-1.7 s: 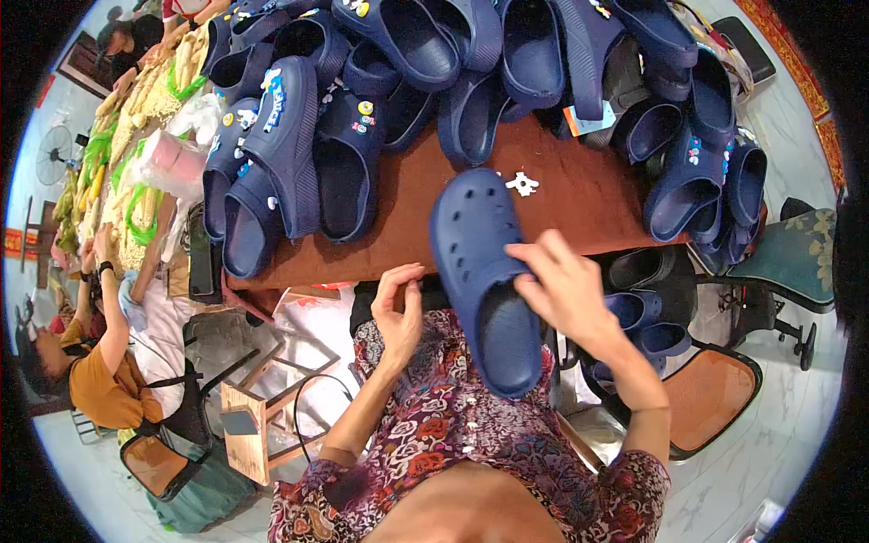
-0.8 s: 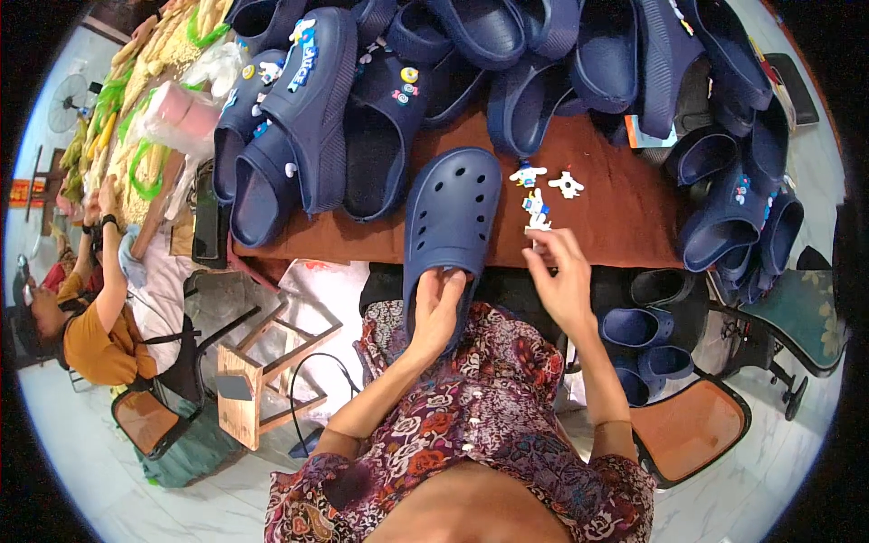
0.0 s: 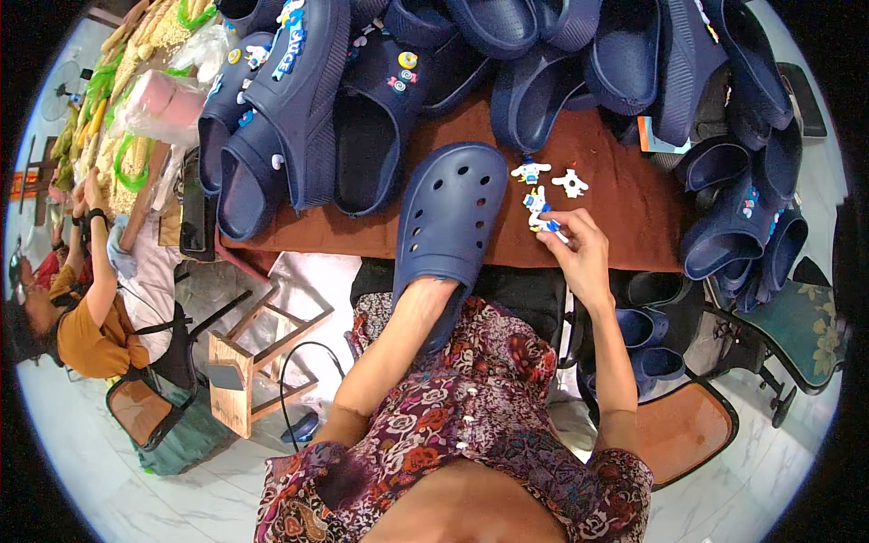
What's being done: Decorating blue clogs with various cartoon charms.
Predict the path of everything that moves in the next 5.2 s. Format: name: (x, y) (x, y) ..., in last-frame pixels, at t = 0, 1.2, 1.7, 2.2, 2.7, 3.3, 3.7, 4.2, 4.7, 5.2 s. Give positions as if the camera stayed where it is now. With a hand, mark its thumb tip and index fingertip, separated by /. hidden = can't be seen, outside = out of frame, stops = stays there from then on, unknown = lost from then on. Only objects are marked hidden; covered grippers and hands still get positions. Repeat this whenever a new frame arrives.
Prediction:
navy clog decorated with white puppy charms: (444, 242) (449, 270) (450, 266) hidden hidden hidden hidden hidden (453, 254) (451, 255)
white puppy charm with blue hat: (550, 227) (508, 231) (503, 225) (508, 227) (507, 222) (510, 223) (511, 225) (502, 219) (495, 214) (479, 200)
left hand: (462, 215)/(467, 198) (471, 258)/(484, 238) (482, 261)/(495, 243) unknown
right hand: (545, 234)/(548, 219) (516, 232)/(526, 201) (512, 226)/(518, 195) (521, 233)/(520, 208) (519, 228)/(520, 209) (520, 225)/(518, 210) (523, 226)/(521, 213) (532, 228)/(538, 193) (518, 231)/(530, 199) (551, 219)/(554, 206)

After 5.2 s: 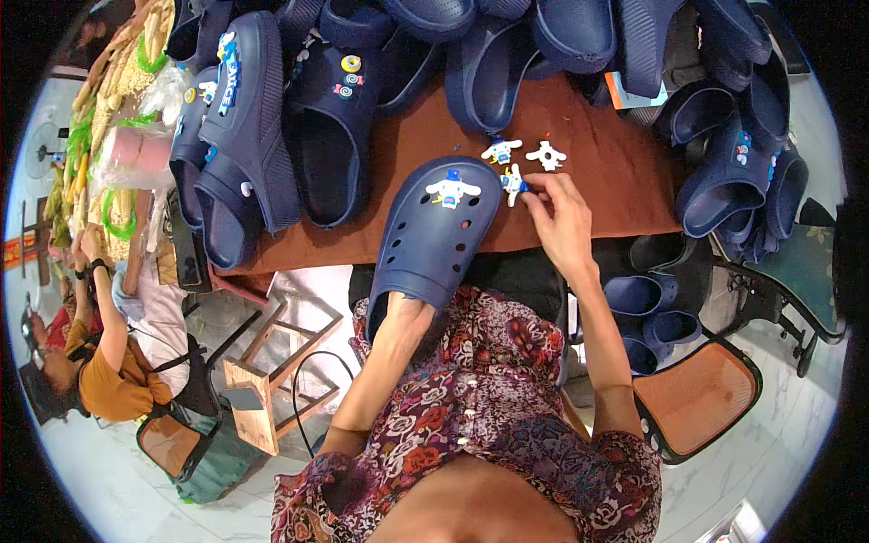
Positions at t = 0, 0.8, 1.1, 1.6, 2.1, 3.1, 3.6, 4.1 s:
white puppy charm with blue hat: (452, 189) (462, 181) (467, 185) (481, 192) (483, 192) (476, 186) (477, 186) (469, 182)
white puppy charm with blue hat: (513, 183) (497, 237) (490, 234) (497, 228) (498, 228) (493, 220) (494, 220) (484, 218)
left hand: (418, 238)/(427, 222) (429, 239)/(441, 224) (436, 243)/(450, 230) (450, 251)/(461, 234) (448, 249)/(461, 233) (442, 242)/(458, 228) (444, 244)/(459, 230) (437, 235)/(451, 218)
right hand: (530, 196)/(531, 182) (503, 237)/(504, 227) (496, 235)/(496, 221) (503, 226)/(510, 214) (502, 225)/(512, 217) (483, 233)/(506, 218) (485, 234)/(507, 218) (502, 218)/(510, 211)

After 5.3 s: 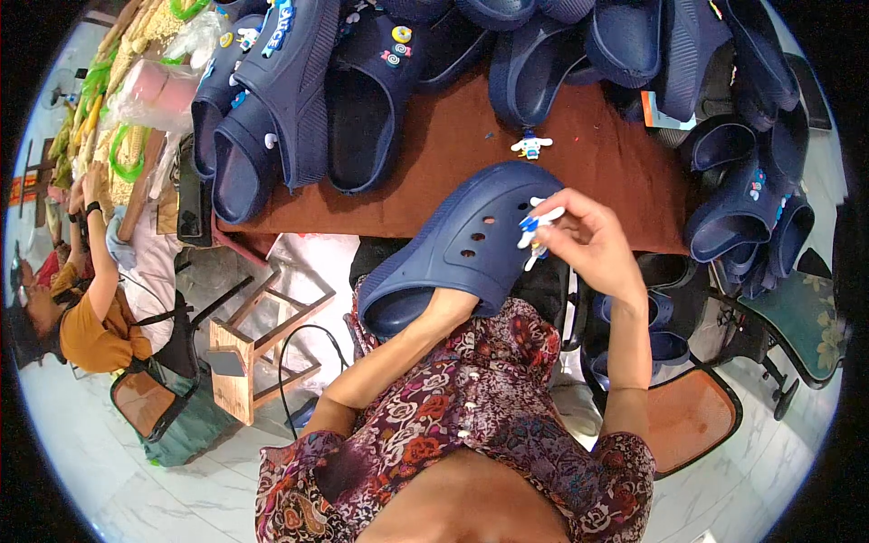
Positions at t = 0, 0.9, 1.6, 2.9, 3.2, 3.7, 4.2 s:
navy clog decorated with white puppy charms: (459, 250) (457, 252) (463, 254) (466, 256) (474, 247) (477, 235) (483, 217)
white puppy charm with blue hat: hidden hidden hidden hidden (558, 232) (545, 210) (527, 173)
white puppy charm with blue hat: (535, 254) (540, 268) (553, 268) (550, 276) (545, 265) (535, 247) (529, 211)
white puppy charm with blue hat: (536, 224) (510, 237) (519, 229) (506, 243) (487, 234) (466, 219) (454, 204)
left hand: (491, 241)/(497, 221) (522, 254)/(519, 224) (500, 281)/(500, 238) (498, 290)/(501, 237) (481, 287)/(479, 231) (448, 260)/(468, 221) (459, 231)/(469, 201)
right hand: (540, 230)/(535, 215) (521, 238)/(530, 229) (529, 229)/(537, 217) (527, 221)/(531, 212) (571, 203)/(569, 193) (568, 201)/(567, 183) (540, 254)/(551, 232)

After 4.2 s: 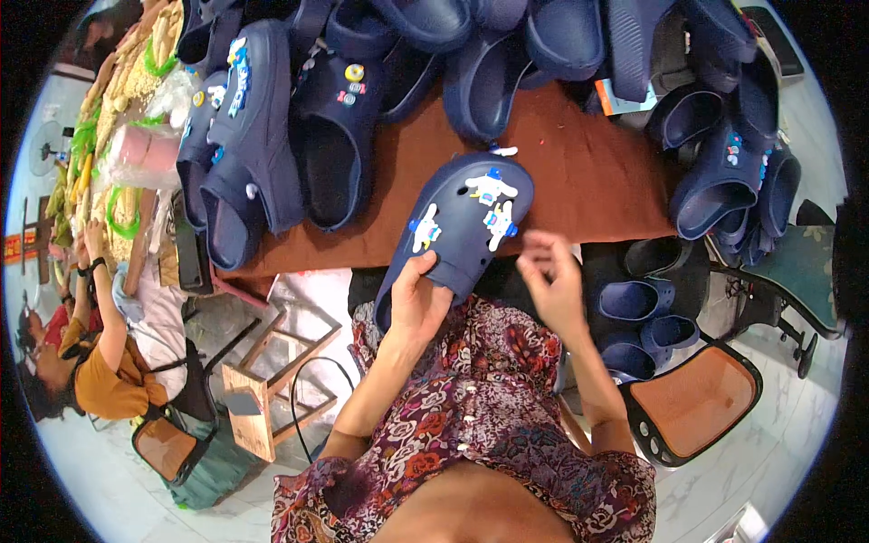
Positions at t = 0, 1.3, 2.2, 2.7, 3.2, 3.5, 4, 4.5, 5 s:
navy clog decorated with white puppy charms: (455, 238) (529, 176) (782, 188) (777, 143) (771, 139) (777, 151) (769, 147) (783, 156) (780, 152)
white puppy charm with blue hat: (490, 187) (565, 119) (818, 160) hidden hidden hidden hidden hidden hidden
white puppy charm with blue hat: (498, 224) (585, 165) (822, 180) hidden hidden hidden hidden hidden hidden
white puppy charm with blue hat: (425, 229) (499, 195) hidden hidden hidden hidden hidden hidden hidden
left hand: (432, 255)/(441, 224) (508, 290)/(518, 265) (460, 257)/(473, 245) (467, 256)/(479, 245) (468, 256)/(481, 245) (467, 260)/(480, 248) (458, 264)/(476, 249) (464, 265)/(483, 249) (464, 269)/(483, 251)
right hand: (518, 263)/(527, 240) (500, 297)/(518, 276) (765, 219)/(755, 212) (790, 183)/(778, 175) (792, 186)/(774, 168) (789, 192)/(775, 182) (781, 191)/(774, 182) (790, 194)/(779, 198) (571, 175)/(572, 159)

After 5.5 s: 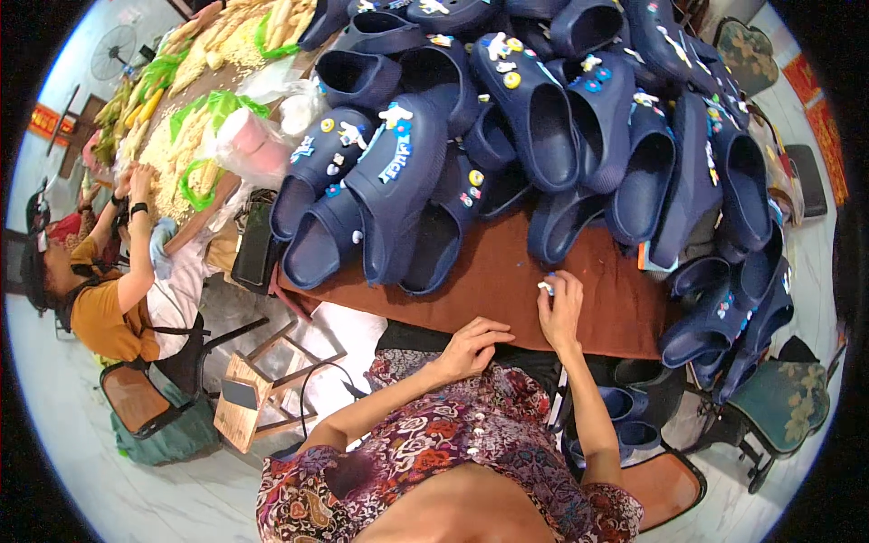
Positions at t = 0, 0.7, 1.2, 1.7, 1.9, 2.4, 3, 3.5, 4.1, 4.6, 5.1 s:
left hand: (489, 346)/(509, 337) (410, 255)/(388, 231) (410, 243)/(397, 235) (427, 276)/(397, 246) (500, 306)/(513, 282) (503, 311)/(516, 297) stops
right hand: (544, 290)/(549, 279) (552, 299)/(556, 288) (548, 296)/(551, 284) (542, 295)/(549, 283) (542, 294)/(548, 282) (538, 295)/(545, 284) (574, 311)/(579, 305) (582, 328)/(592, 319) (587, 376)/(602, 368) (611, 404)/(628, 406) (623, 409)/(634, 411)

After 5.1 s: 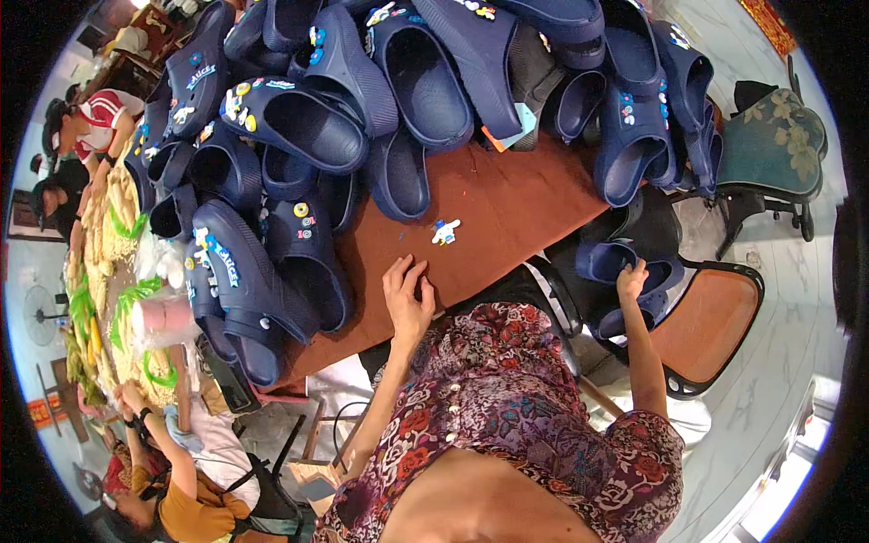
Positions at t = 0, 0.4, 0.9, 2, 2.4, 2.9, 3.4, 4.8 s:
white puppy charm with blue hat: (445, 232) (449, 230) (405, 265) (387, 279) (390, 278) (391, 274) (387, 275) (402, 265)
plain navy clog: (618, 265) (617, 262) (504, 262) (462, 244) (462, 244) (462, 244) (457, 243) (464, 230)
black clog: (611, 224) (611, 224) (611, 224) (613, 228) (610, 241) (589, 262) stops
left hand: (425, 278)/(425, 262) (458, 250)/(450, 226) (408, 271)/(406, 258) (389, 282)/(384, 266) (390, 282)/(384, 266) (396, 278)/(386, 264) (394, 276)/(379, 263) (242, 284)/(247, 262)
right hand: (629, 268)/(640, 261) (643, 272)/(654, 261) (526, 250)/(506, 228) (583, 247)/(598, 235) (578, 271)/(586, 259) (493, 255)/(502, 219) (474, 238)/(471, 208) (419, 283)/(401, 265)

